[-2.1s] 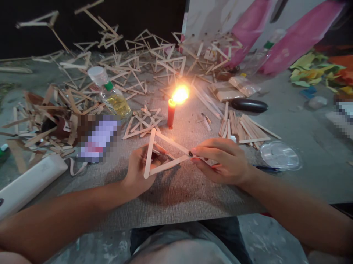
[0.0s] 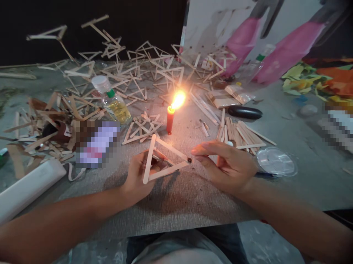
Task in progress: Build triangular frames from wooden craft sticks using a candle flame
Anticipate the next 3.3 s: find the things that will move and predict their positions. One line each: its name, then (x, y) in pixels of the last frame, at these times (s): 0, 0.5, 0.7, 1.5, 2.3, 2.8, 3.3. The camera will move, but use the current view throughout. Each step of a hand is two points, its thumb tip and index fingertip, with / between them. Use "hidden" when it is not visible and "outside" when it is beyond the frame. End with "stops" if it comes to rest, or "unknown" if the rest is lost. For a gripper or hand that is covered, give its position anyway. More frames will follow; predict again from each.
right hand: (198, 155)/(197, 148) (201, 160)/(190, 155) (203, 160)/(193, 150) (206, 162)/(200, 161) (198, 159)/(196, 163) (198, 159)/(193, 157) (194, 161)/(198, 158)

